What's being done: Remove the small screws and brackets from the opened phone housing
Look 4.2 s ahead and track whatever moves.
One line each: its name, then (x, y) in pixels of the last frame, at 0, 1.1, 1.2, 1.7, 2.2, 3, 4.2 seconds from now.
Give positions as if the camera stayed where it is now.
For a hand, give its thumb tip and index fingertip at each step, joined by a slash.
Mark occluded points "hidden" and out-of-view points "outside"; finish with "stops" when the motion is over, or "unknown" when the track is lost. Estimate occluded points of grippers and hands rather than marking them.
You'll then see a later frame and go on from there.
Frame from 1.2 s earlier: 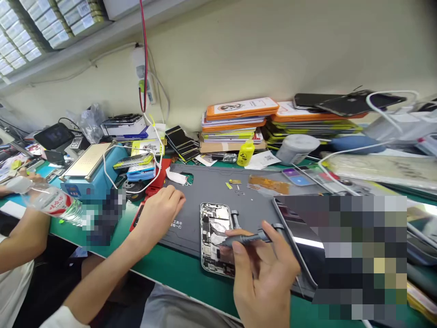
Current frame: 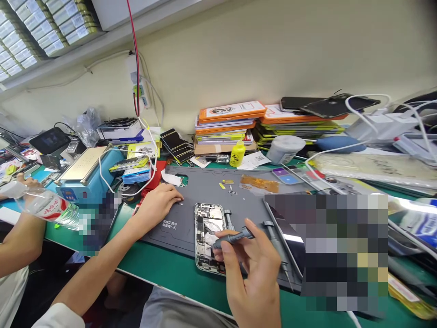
gray precision screwdriver: (234, 237) (214, 244) (216, 243) (205, 247) (218, 242) (211, 247) (236, 244)
left hand: (178, 196)/(182, 201) (186, 232)/(189, 237) (186, 233)/(189, 238) (187, 235)/(191, 239) (202, 250)/(200, 254) (191, 242)/(193, 253) (198, 252)/(200, 262)
right hand: (224, 244)/(242, 219) (209, 252)/(216, 229) (210, 253)/(217, 230) (210, 256)/(201, 232) (212, 251)/(222, 226) (208, 251)/(213, 230) (230, 250)/(248, 229)

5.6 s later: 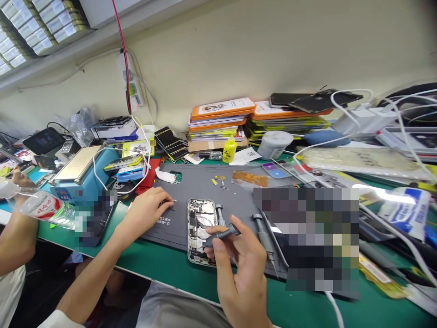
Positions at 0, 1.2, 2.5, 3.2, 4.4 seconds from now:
gray precision screwdriver: (223, 234) (202, 235) (188, 224) (189, 224) (227, 212)
left hand: (170, 202)/(171, 206) (185, 232)/(186, 237) (183, 233)/(187, 236) (185, 235)/(187, 237) (173, 229)/(179, 238)
right hand: (216, 245)/(228, 220) (207, 248)/(214, 224) (199, 237)/(196, 217) (197, 238)/(203, 215) (213, 217)/(224, 223)

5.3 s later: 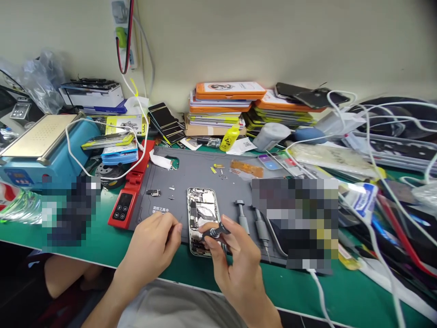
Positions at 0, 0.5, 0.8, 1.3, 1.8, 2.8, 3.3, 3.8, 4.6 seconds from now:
gray precision screwdriver: (214, 233) (215, 234) (207, 240) (212, 238) (225, 239) (213, 239) (211, 236) (213, 237) (209, 232)
left hand: (177, 221)/(176, 237) (177, 221)/(176, 236) (177, 222)/(178, 235) (184, 223)/(179, 234) (193, 238)/(196, 238) (190, 229)/(186, 236) (190, 229)/(187, 236) (191, 233)/(192, 235) (188, 228)/(190, 232)
right hand: (207, 239)/(219, 221) (211, 241)/(216, 221) (211, 245)/(202, 232) (217, 246)/(220, 226) (217, 243)/(230, 227) (206, 229)/(202, 237) (207, 226)/(202, 232) (206, 226)/(202, 235) (203, 230)/(199, 231)

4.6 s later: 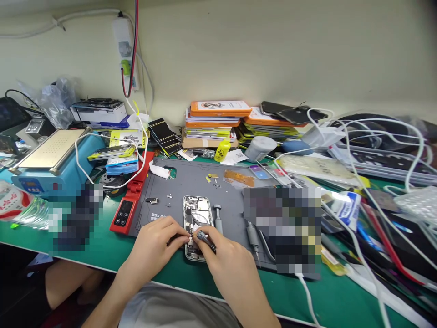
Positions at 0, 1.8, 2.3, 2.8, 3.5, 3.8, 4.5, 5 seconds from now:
gray precision screwdriver: (206, 240) (196, 229) (226, 248) (234, 258) (230, 258) (231, 258) (260, 237) (226, 243)
small silver metal bracket: (190, 240) hidden hidden hidden (164, 211) (165, 210) (161, 216) (162, 214)
right hand: (200, 238)/(197, 238) (196, 231)/(193, 225) (218, 234)/(206, 226) (222, 243)/(210, 237) (218, 246)/(208, 239) (218, 246)/(210, 239) (242, 241)/(273, 217) (213, 244)/(227, 227)

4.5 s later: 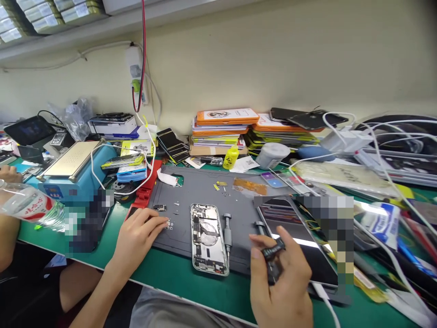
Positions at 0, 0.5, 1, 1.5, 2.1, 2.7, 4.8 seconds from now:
gray precision screwdriver: (272, 250) (233, 253) (215, 251) (203, 256) (212, 254) (220, 250) hidden
left hand: (165, 221)/(167, 221) (167, 223)/(168, 224) (166, 221)/(167, 225) (168, 224)/(170, 226) (168, 227)/(172, 227) (197, 252)/(198, 256) (204, 260)/(205, 263)
right hand: (252, 252)/(285, 228) (221, 254)/(234, 236) (207, 252)/(207, 235) (205, 261)/(195, 243) (215, 266)/(208, 243) (214, 256)/(219, 234) unknown

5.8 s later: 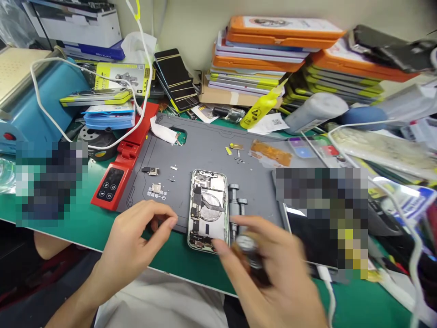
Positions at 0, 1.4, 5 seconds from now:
gray precision screwdriver: (250, 254) (227, 251) hidden
left hand: (170, 217)/(173, 223) (94, 210)/(102, 214) (140, 202)/(149, 198)
right hand: (224, 245)/(226, 223) (215, 242)/(203, 240) unknown

